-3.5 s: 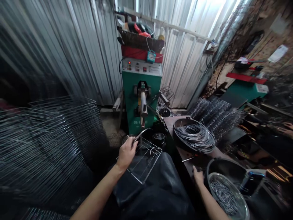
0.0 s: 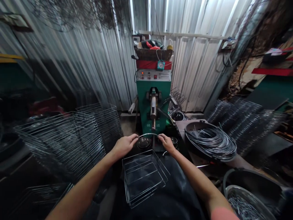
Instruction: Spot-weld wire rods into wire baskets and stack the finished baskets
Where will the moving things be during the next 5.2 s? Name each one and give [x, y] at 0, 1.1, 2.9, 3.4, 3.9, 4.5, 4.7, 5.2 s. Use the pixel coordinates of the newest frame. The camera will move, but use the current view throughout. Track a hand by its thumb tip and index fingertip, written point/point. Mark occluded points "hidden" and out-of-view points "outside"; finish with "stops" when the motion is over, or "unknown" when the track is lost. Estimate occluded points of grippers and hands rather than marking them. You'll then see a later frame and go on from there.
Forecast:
wire basket with curved handle: [144, 172] [163, 158] [146, 164] [142, 155] [143, 157] [141, 157] [142, 156] [142, 150]
short wire pin: hidden hidden hidden hidden hidden [155, 141] [156, 140] [154, 135]
left hand: [138, 137]/[139, 138] [149, 128]/[148, 131] [138, 174]/[133, 172] [138, 160]/[131, 159] [138, 161]/[133, 158] [136, 162]/[130, 156] [138, 162]/[131, 156] [137, 156]/[132, 152]
right hand: [159, 136]/[157, 137] [162, 128]/[166, 130] [213, 171]/[212, 171] [241, 215]/[237, 211] [207, 167]/[208, 171] [156, 140]/[156, 146] [157, 139]/[157, 144] [155, 135]/[155, 139]

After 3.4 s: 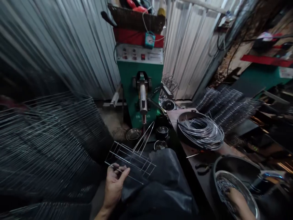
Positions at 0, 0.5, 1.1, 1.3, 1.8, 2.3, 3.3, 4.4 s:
wire basket with curved handle: [133, 159] [134, 160] [132, 161] [133, 160] [132, 153] [133, 143] [131, 141] [142, 173]
short wire pin: hidden hidden [147, 141] [148, 138] [146, 133] [146, 126] hidden hidden
left hand: [128, 168]/[119, 166] [129, 167]/[122, 162] [127, 168]/[118, 161] [129, 168]/[119, 160] [127, 160]/[120, 155] [128, 147]/[122, 143] [127, 142]/[120, 139] unknown
right hand: [224, 193]/[222, 189] [201, 160]/[201, 163] [148, 139]/[149, 145] [150, 137]/[150, 142] [148, 132]/[147, 137] [147, 125]/[147, 129] [145, 139]/[145, 141] [171, 180]/[167, 173]

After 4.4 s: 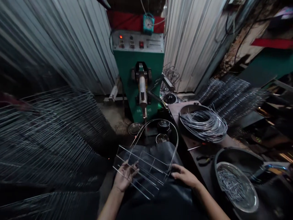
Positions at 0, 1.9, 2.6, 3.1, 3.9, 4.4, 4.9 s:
wire basket with curved handle: [144, 165] [133, 153] [135, 145] [134, 148] [136, 145] [132, 137] [133, 136]
short wire pin: hidden hidden [153, 127] [149, 129] [149, 129] [146, 120] [146, 119]
right hand: [172, 171]/[168, 164] [227, 173]/[228, 177] [154, 126]/[154, 132] [150, 130]/[152, 135] [150, 128]/[151, 133] [148, 119]/[148, 123] [147, 121]/[147, 124]

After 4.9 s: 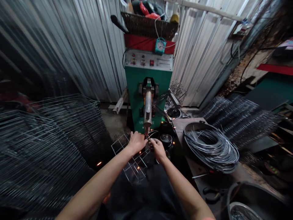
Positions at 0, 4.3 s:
left hand: [147, 140]/[144, 141] [104, 179]/[104, 183]
right hand: [150, 141]/[149, 144] [155, 166]/[149, 160]

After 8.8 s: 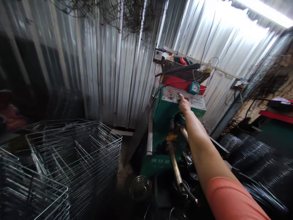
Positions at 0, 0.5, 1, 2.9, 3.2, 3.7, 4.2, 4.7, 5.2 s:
right hand: [181, 105]/[179, 95] [180, 105]/[178, 96] [177, 131]/[169, 123] unknown

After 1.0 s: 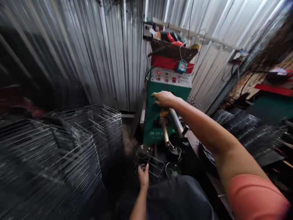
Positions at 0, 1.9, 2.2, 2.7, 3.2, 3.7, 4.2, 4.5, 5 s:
rectangular wire basket: [150, 164] hidden hidden hidden [174, 180] [182, 189] [178, 198] [171, 202] [173, 196]
curved wire rods: hidden hidden hidden hidden outside [201, 170] [212, 204] [212, 219] outside

